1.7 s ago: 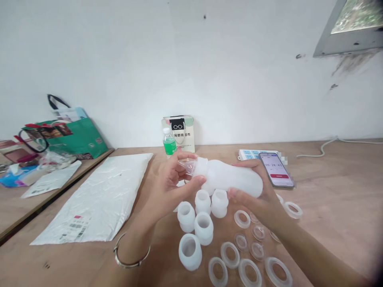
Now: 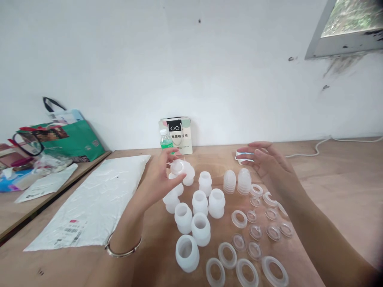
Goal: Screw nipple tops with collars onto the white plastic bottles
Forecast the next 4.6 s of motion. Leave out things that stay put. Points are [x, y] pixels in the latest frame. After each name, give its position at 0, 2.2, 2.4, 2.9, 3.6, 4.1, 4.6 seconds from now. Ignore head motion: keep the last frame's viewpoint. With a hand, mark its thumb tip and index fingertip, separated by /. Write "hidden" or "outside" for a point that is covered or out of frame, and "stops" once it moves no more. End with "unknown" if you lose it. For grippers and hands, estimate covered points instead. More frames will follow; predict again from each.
clear silicone nipple: [177, 167] [199, 180] [204, 181] [202, 177] [203, 178] [203, 184] [205, 176]
translucent collar ring: [239, 219] [241, 216] [237, 190] [212, 177] [215, 177] [207, 189] [204, 184]
left hand: [184, 173]/[179, 152] [207, 190]/[202, 172] [210, 193]/[206, 173] [207, 189]/[205, 171] [214, 195]/[206, 165] [210, 198]/[205, 179] [209, 192]/[205, 176]
right hand: [255, 149]/[250, 147] [239, 216]/[239, 216] [239, 197]/[229, 183] [215, 184]/[215, 176] [212, 178]/[211, 179] [215, 176]/[217, 182] [220, 176]/[221, 180]

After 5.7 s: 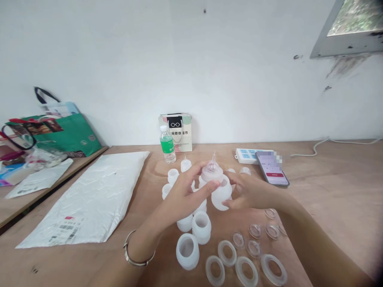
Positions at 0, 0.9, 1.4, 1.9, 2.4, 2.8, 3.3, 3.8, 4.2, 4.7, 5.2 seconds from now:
white plastic bottle: [221, 194] [223, 197] [217, 187] [219, 191] [223, 187] [222, 188] [221, 194] [223, 204] [224, 185] [222, 195] [226, 197]
clear silicone nipple: [212, 166] [189, 169] [183, 173] [182, 184] [187, 178] [188, 177] [187, 180] [195, 185] [228, 168] [222, 181] [227, 184]
translucent collar ring: [212, 175] [196, 175] [193, 177] [191, 186] [199, 180] [198, 181] [195, 184] [202, 190] [227, 174] [222, 186] [227, 189]
left hand: [217, 181]/[218, 168] [202, 188]/[201, 165] [205, 188]/[192, 173] [198, 225]/[207, 174] [198, 196]/[204, 170] [194, 183]/[194, 174] [203, 197]/[200, 176] [201, 208]/[207, 168] [194, 190]/[196, 165] [197, 194]/[201, 175] [199, 200]/[201, 179]
right hand: [226, 201]/[220, 186] [213, 199]/[204, 182] [212, 192]/[211, 172] [213, 207]/[208, 181] [216, 202]/[211, 177] [216, 201]/[212, 177] [213, 206]/[208, 183] [214, 216]/[202, 191] [223, 188]/[223, 169] [226, 201]/[219, 181] [237, 200]/[238, 188]

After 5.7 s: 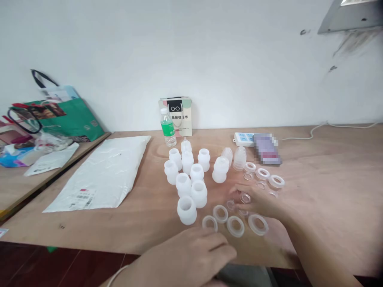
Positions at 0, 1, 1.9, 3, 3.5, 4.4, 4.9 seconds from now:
translucent collar ring: [220, 214] [222, 195] [221, 201] [225, 205] [225, 207] [223, 213] [220, 197]
clear silicone nipple: [231, 205] [232, 186] [224, 201] [225, 205] [223, 207] [223, 211] [219, 196]
left hand: outside/[238, 262] [225, 204]/[221, 185] [228, 205]/[223, 191] [229, 211]/[227, 203] [221, 209]/[217, 200] [223, 209]/[220, 201] [223, 207]/[217, 193]
right hand: [233, 204]/[230, 197] [226, 191]/[227, 182] [226, 198]/[222, 187] [229, 199]/[228, 194] [228, 201]/[222, 195] [225, 215]/[219, 201] [213, 193]/[211, 185]

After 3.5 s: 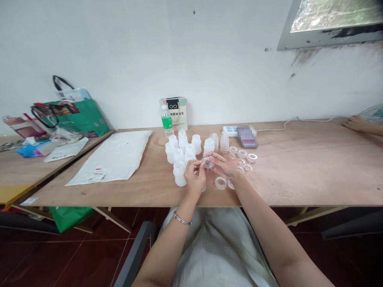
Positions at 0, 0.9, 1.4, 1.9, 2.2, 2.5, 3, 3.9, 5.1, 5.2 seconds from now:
white plastic bottle: [180, 174] [180, 174] [180, 174] [180, 170] [178, 171] [186, 175] [193, 176] stops
translucent collar ring: [208, 163] [207, 167] [207, 163] [206, 159] [205, 158] [203, 155] [198, 167] stops
clear silicone nipple: [207, 163] [207, 167] [206, 163] [209, 156] [209, 156] [208, 152] [200, 164] stops
left hand: [205, 164]/[203, 160] [207, 164]/[205, 161] [207, 164]/[203, 156] [188, 169]/[175, 161] [185, 173]/[174, 165] [190, 177]/[182, 165] [198, 182]/[189, 164] [198, 183]/[192, 167] stops
right hand: [210, 158]/[207, 158] [207, 167]/[205, 162] [203, 165]/[202, 161] [205, 158]/[206, 155] [206, 157]/[207, 155] [207, 154]/[207, 151] [201, 166]/[197, 164] [203, 168]/[199, 165] [200, 172]/[197, 163] [200, 173]/[195, 165]

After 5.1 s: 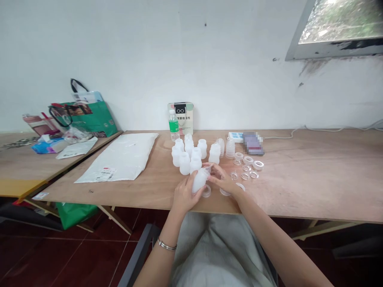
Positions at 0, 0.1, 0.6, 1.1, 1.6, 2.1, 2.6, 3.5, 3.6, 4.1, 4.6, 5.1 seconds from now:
white plastic bottle: [199, 181] [199, 181] [200, 182] [201, 182] [201, 182] [200, 182] [200, 183] [200, 182] [200, 182] [201, 182] [173, 170] [173, 173]
translucent collar ring: [205, 171] [205, 172] [207, 173] [207, 173] [207, 174] [207, 174] [207, 174] [206, 174] [207, 174] [208, 175] [173, 165] [172, 164]
clear silicone nipple: [208, 169] [208, 170] [210, 171] [210, 171] [210, 172] [210, 172] [210, 173] [209, 172] [210, 172] [211, 173] [172, 161] [172, 161]
left hand: [202, 186]/[196, 171] [203, 187]/[196, 172] [203, 187]/[198, 172] [204, 188]/[198, 173] [204, 188]/[198, 173] [204, 188]/[198, 172] [204, 188]/[199, 173] [204, 188]/[198, 173] [204, 188]/[199, 173] [204, 189]/[200, 175] [181, 172]/[173, 165] [179, 176]/[165, 169]
right hand: [207, 177]/[203, 167] [206, 177]/[201, 169] [206, 179]/[203, 171] [206, 180]/[204, 171] [206, 181]/[204, 170] [206, 180]/[202, 169] [206, 180]/[205, 173] [206, 181]/[202, 170] [206, 179]/[204, 172] [205, 180]/[206, 174] [225, 166]/[217, 165] [240, 157]/[239, 161]

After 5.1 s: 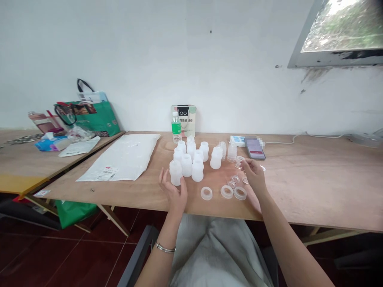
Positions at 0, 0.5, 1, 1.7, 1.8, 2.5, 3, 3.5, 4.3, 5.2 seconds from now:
translucent collar ring: [206, 193] [207, 194] [205, 192] [201, 184] [199, 183] [208, 181] stops
clear silicone nipple: [235, 179] [235, 178] [233, 165] [211, 178] [210, 177] [209, 181] stops
left hand: [182, 178]/[168, 170] [209, 198]/[207, 193] [208, 197]/[206, 197] [202, 191]/[199, 181] [199, 189]/[194, 179] [208, 187]/[207, 177] [206, 185]/[207, 180] [206, 185]/[206, 182] [204, 183]/[204, 181] [206, 186]/[205, 181]
right hand: [243, 161]/[242, 165] [234, 173]/[235, 173] [234, 166]/[235, 166] [211, 182]/[208, 178] [212, 181]/[209, 178] [211, 186]/[213, 177] [209, 186]/[210, 178] [209, 187]/[206, 176] [211, 185]/[206, 177] [212, 184]/[208, 175]

